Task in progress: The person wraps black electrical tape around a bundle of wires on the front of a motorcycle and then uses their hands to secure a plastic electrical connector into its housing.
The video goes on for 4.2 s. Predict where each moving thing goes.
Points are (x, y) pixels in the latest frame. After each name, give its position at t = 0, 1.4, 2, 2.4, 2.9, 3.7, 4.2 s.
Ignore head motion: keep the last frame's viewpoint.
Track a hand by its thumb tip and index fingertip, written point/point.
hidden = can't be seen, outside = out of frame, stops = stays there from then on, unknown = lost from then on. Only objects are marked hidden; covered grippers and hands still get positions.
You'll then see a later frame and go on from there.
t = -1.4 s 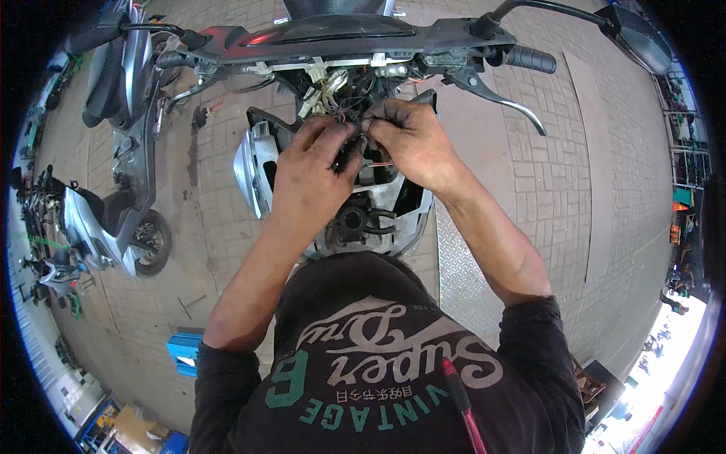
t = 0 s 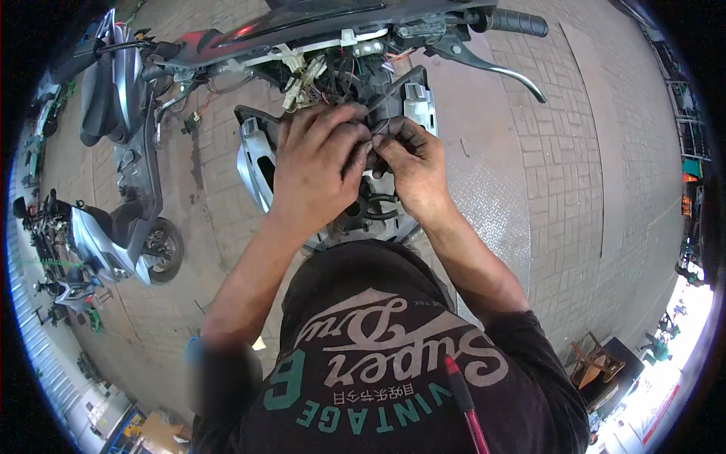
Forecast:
bundle of thin wires with connector: (373, 133) (383, 155) (386, 148) (393, 151) (395, 145) stops
left hand: (357, 149)/(359, 131) (376, 156)/(371, 144) (382, 146)/(377, 142) (386, 152)/(381, 140) (387, 145)/(380, 139) (392, 146)/(390, 148) (390, 144)/(384, 139)
right hand: (377, 140)/(373, 139) (384, 177)/(395, 156) (393, 163)/(399, 143) (401, 160)/(407, 149) (407, 157)/(410, 139) (414, 169)/(414, 156) (408, 144)/(394, 155)

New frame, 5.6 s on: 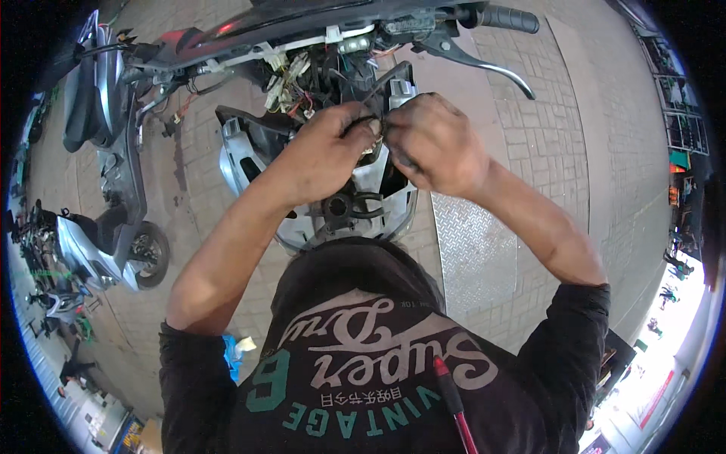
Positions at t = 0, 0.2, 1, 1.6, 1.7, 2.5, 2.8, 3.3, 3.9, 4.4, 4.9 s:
bundle of thin wires with connector: (381, 124) (380, 130) (374, 145) (370, 137) (359, 142) (362, 143) (348, 140) (310, 113) (316, 123) (323, 119) (324, 116)
left hand: (379, 125)/(376, 126) (375, 128)/(372, 124) (369, 141)/(368, 132) (361, 134)/(370, 139) (353, 142)/(360, 141) (349, 150)/(347, 137) (335, 145)/(335, 136) (303, 122)/(298, 109) (315, 138)/(302, 114) (318, 136)/(307, 120) (314, 128)/(303, 120)
right hand: (395, 146)/(394, 134) (400, 129)/(384, 136) (382, 147)/(375, 145) (388, 165)/(386, 140) (391, 164)/(394, 133) (368, 154)/(371, 136) (366, 157)/(359, 123) (318, 126)/(317, 102) (340, 123)/(335, 106) (335, 115)/(339, 113) (332, 112)/(340, 110)

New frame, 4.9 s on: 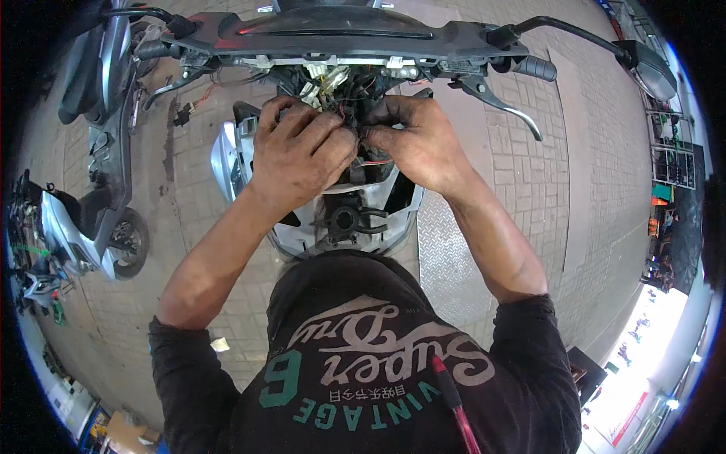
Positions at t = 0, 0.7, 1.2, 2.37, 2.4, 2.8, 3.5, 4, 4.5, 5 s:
bundle of thin wires with connector: (358, 135) (345, 138) (344, 131) (350, 132) (350, 131) (352, 138) (353, 141) (361, 135) (372, 135) (367, 134)
left hand: (345, 144)/(340, 136) (333, 149)/(334, 139) (333, 143)/(332, 121) (342, 128)/(345, 127) (342, 129)/(344, 127) (337, 140)/(334, 123) (337, 147)/(336, 132) (353, 139)/(354, 130) (368, 154)/(369, 126) (309, 195)/(302, 181)
right hand: (370, 133)/(372, 130) (355, 147)/(351, 133) (354, 137)/(353, 127) (367, 138)/(361, 127) (368, 138)/(362, 127) (361, 138)/(360, 130) (373, 153)/(367, 133) (393, 139)/(380, 131) (400, 146)/(390, 132) (402, 146)/(394, 129)

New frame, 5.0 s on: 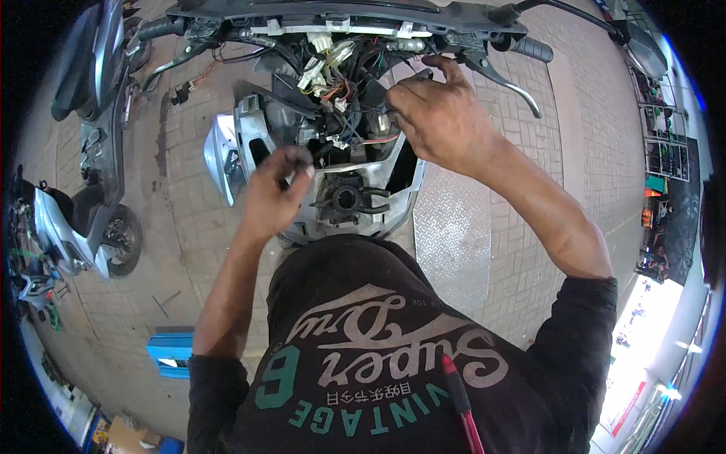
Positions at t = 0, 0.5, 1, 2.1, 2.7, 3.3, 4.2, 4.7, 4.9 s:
black electrical tape roll: (346, 199) (344, 199) (350, 228) (372, 307) (365, 335) (381, 334) hidden hidden hidden
bundle of thin wires with connector: (369, 110) (345, 125) stops
strip of black electrical tape: hidden hidden hidden hidden hidden (267, 299) (327, 230) (348, 207) (379, 208)
left hand: (310, 173)/(302, 160) (293, 197)/(289, 190) (318, 236)/(310, 198) (321, 300)/(320, 293) (333, 340)/(322, 317) (294, 339)/(236, 225) (316, 276)/(325, 248) (347, 266)/(346, 187) (360, 239)/(374, 188)
right hand: (405, 119)/(398, 101) (361, 218)/(349, 208) (354, 268)/(360, 238) (382, 307)/(388, 301) (373, 342)/(386, 324) (367, 342)/(401, 305) (359, 165)/(367, 128) (363, 217)/(348, 198) (377, 212)/(367, 200)

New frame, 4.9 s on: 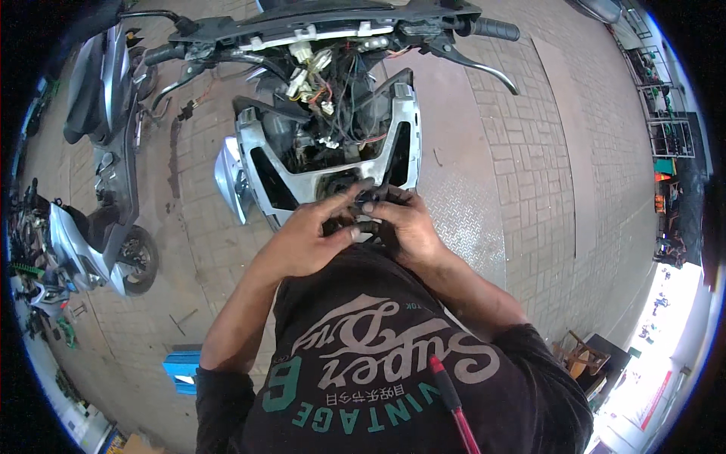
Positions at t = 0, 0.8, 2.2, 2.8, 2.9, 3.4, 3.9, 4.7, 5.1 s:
bundle of thin wires with connector: (340, 129) (342, 141) (333, 142) (331, 121) (329, 126) (322, 138) (325, 139) stops
strip of black electrical tape: (368, 196) (374, 158) (346, 148) (369, 100) (363, 104) (329, 144) (328, 147) (331, 153) (326, 154)
left hand: (352, 226)/(360, 177) (345, 161)/(332, 141) (329, 162)/(326, 147) (327, 140)/(316, 124) (327, 144)/(314, 131) (322, 159)/(307, 128) (323, 163)/(314, 140) (320, 166)/(318, 151) (320, 154)/(320, 152)
right hand: (366, 200)/(357, 192) (377, 159)/(369, 157) (347, 150)/(345, 147) (344, 111)/(356, 95) (343, 119)/(349, 104) (337, 141)/(334, 147) (336, 145)/(331, 149) (337, 153)/(334, 152) (332, 158)/(330, 160)

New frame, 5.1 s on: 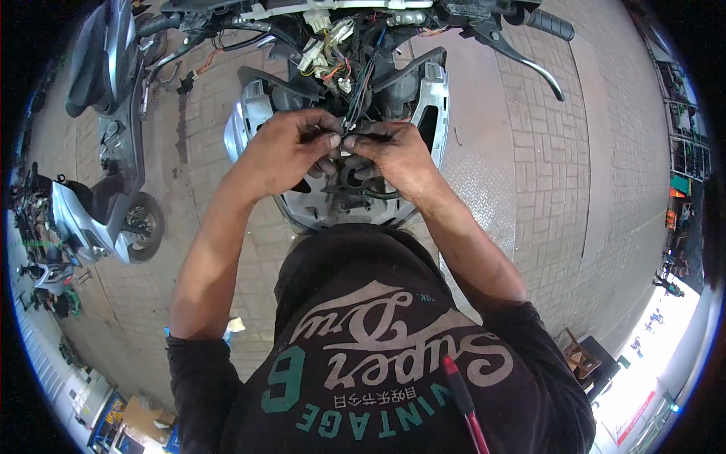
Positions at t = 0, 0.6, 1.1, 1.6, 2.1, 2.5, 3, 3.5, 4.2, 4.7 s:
bundle of thin wires with connector: (348, 126) (338, 113) (343, 102) (342, 89) (330, 89) (324, 97) (334, 111) (344, 103) (340, 77) (342, 97)
left hand: (336, 140)/(336, 137) (317, 131)/(321, 120) (334, 115)/(324, 94) (337, 111)/(323, 87) (319, 109)/(320, 94) (312, 114)/(309, 100) (324, 116)/(321, 98) (339, 105)/(336, 106) (331, 104)/(330, 84) (316, 112)/(321, 98)
right hand: (349, 144)/(347, 145) (361, 116)/(347, 100) (369, 86)/(355, 73) (372, 83)/(359, 69) (312, 66)/(317, 72) (326, 81)/(329, 72) (356, 115)/(348, 101) (382, 122)/(365, 109) (351, 66)/(340, 62) (358, 94)/(340, 82)

